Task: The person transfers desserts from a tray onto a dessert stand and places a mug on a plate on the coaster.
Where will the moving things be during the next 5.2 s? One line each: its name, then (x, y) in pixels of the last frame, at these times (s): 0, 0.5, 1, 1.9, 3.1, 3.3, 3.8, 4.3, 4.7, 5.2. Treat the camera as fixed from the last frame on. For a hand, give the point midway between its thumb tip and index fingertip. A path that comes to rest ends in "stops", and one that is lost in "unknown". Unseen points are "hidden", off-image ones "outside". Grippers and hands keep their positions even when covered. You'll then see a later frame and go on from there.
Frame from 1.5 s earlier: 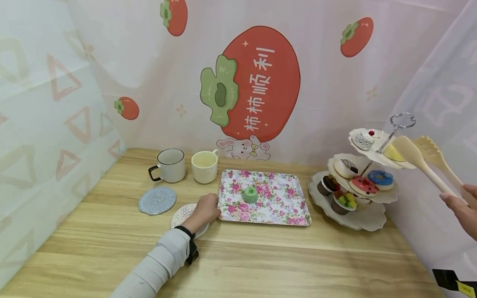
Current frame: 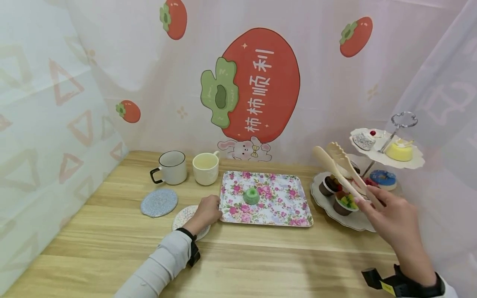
cream serving tongs: (345, 176) (322, 183) (295, 194) (271, 207) (271, 207) (272, 207) (281, 205) (301, 199) (320, 194) (343, 190)
small green cake: (251, 196) (251, 196) (251, 196) (251, 196) (251, 193) (252, 193) (259, 189) (276, 179) (294, 170) (314, 163)
right hand: (361, 195) (335, 200) (309, 209) (284, 219) (283, 220) (284, 220) (295, 219) (316, 215) (340, 212) (362, 211)

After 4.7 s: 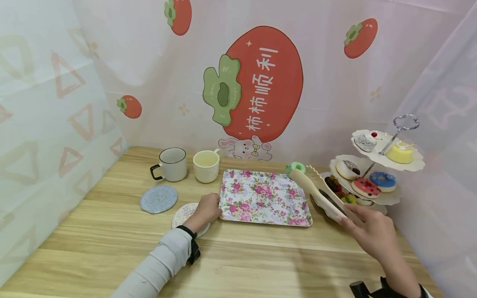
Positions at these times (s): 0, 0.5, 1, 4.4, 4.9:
cream serving tongs: (321, 194) (344, 191) (367, 183) hidden hidden
small green cake: (296, 170) (316, 163) (337, 150) hidden hidden
right hand: (340, 212) (362, 212) (387, 206) unknown

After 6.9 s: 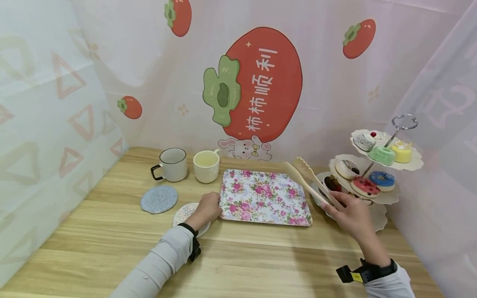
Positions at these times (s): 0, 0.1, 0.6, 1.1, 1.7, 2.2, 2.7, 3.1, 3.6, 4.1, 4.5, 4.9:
cream serving tongs: (312, 184) (308, 184) (294, 191) (280, 196) (277, 198) (277, 198) (278, 199) (280, 199) (283, 202) stops
left hand: (214, 210) (215, 210) (215, 210) (215, 209) (215, 209) (216, 210) (216, 209) (214, 208) (214, 206) (206, 222) (198, 228) (198, 229)
right hand: (324, 200) (320, 201) (304, 204) (289, 206) (285, 206) (285, 207) (285, 206) (281, 213) (282, 228) (283, 246) (282, 262) (280, 264)

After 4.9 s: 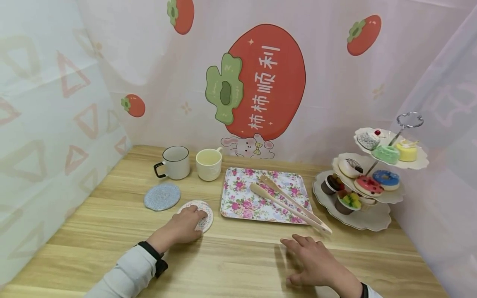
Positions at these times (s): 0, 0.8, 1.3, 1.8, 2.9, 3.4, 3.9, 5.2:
white speckled woven coaster: (195, 217) (199, 222) (209, 232) (224, 244) (259, 258) (259, 259) stops
left hand: (200, 226) (203, 234) (212, 245) (227, 258) (263, 278) (258, 282) (240, 277) (224, 273)
right hand: (282, 262) (281, 259) (280, 259) (276, 260) (276, 264) (267, 262) (251, 264) (242, 271)

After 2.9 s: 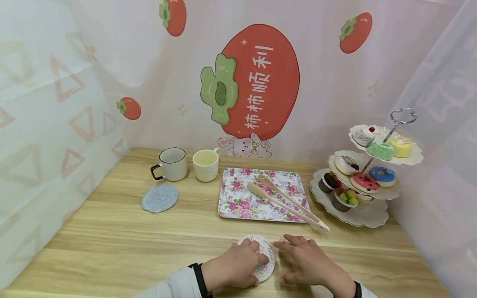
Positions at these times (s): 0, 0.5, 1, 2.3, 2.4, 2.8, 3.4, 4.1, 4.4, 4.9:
white speckled woven coaster: (256, 257) (255, 259) (253, 258) (252, 259) (254, 259) (266, 262) (293, 268) (322, 269) (333, 268) (358, 265)
left hand: (261, 277) (256, 281) (238, 276) (222, 273) (222, 272) (221, 267) stops
right hand: (273, 262) (265, 261) (248, 264) (240, 270) (242, 271) (253, 272) (278, 276) (306, 273) (318, 270) (342, 264)

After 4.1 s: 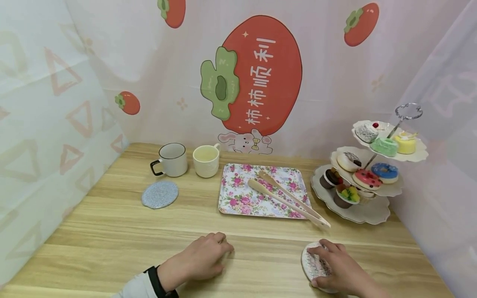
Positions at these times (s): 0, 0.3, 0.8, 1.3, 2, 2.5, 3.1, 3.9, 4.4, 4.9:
white speckled woven coaster: (323, 267) (334, 265) (359, 262) (381, 258) (389, 251) stops
left hand: (223, 261) (223, 262) (224, 264) (222, 260) (222, 261) (222, 258) (217, 244) (214, 224) (205, 191) (197, 177)
right hand: (307, 270) (319, 266) (343, 260) (365, 251) (372, 242) (373, 242) (356, 236) (309, 231) (290, 243) (280, 251)

